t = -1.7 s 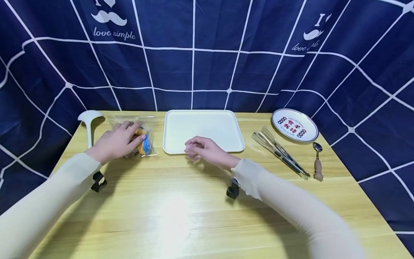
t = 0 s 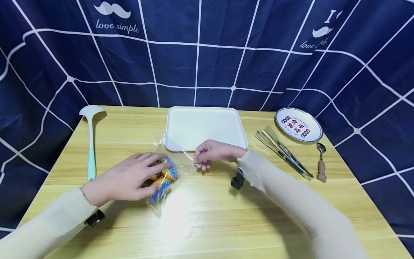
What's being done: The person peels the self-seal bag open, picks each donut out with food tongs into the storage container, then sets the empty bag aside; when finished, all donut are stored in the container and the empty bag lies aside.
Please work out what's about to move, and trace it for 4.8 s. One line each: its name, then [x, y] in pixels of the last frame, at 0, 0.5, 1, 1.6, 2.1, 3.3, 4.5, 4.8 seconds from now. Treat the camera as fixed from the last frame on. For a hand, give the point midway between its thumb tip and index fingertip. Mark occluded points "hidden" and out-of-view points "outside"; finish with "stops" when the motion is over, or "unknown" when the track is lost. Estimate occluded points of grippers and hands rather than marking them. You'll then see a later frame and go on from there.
clear self-seal bag of donuts: [167, 170] [193, 175] [206, 177] stops
blue frosted donut: [170, 169] [193, 177] [209, 180] stops
left hand: [173, 174] [191, 179] [208, 181] [212, 158] [218, 149] [219, 154] stops
right hand: [202, 164] [228, 188] [245, 199] [247, 181] [233, 145] [231, 147] [229, 149] [229, 150]

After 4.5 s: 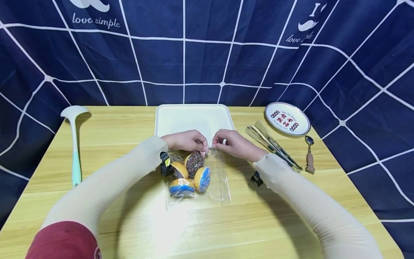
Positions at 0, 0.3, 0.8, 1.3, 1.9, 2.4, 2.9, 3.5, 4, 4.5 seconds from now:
right hand: [219, 146] [219, 147] [220, 147] [221, 148] [227, 149] [231, 147] [226, 153] [228, 152] [239, 153] [237, 160]

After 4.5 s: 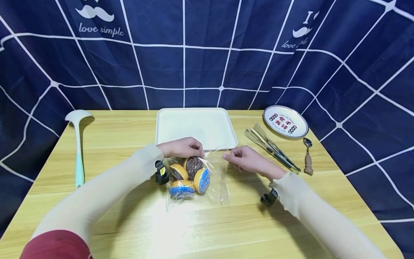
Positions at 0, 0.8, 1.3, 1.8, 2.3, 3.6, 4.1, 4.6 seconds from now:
right hand: [235, 161] [238, 176] [242, 176] [239, 182] [236, 184] [239, 193] [244, 196] [251, 181]

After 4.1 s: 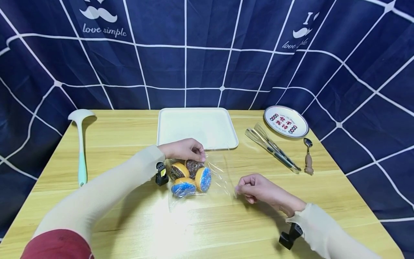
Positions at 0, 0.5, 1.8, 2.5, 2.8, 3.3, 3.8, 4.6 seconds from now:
left hand: [210, 161] [210, 161] [173, 156] [217, 164] [219, 163] [212, 151] [178, 158] [175, 156]
right hand: [244, 194] [252, 180] [231, 177] unknown

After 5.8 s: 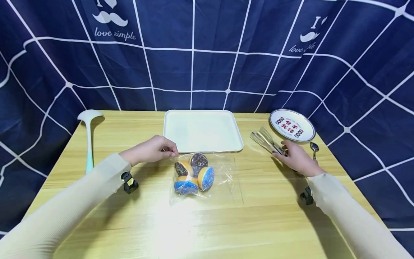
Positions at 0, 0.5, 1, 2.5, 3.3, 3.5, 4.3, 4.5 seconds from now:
metal food tongs: [278, 150] [278, 148] [280, 150] [239, 169] [237, 172] [240, 171] [256, 173] [262, 173]
blue frosted donut: [206, 178] [206, 178] [206, 178] [206, 178] [204, 180] [207, 176] [223, 173] [228, 172]
right hand: [284, 149] [282, 151] [285, 152] [247, 168] [246, 172] [249, 170] [268, 173] [273, 174]

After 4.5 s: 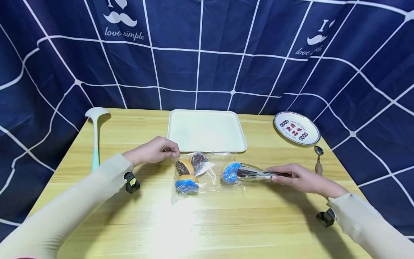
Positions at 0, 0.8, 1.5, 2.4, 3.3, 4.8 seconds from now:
metal food tongs: [265, 174] [271, 142] [226, 122] [209, 123] [211, 120] [258, 169]
blue frosted donut: [232, 173] [240, 133] [201, 115] [186, 116] stops
right hand: [277, 176] [283, 146] [235, 125] [215, 126] [218, 123] [266, 172]

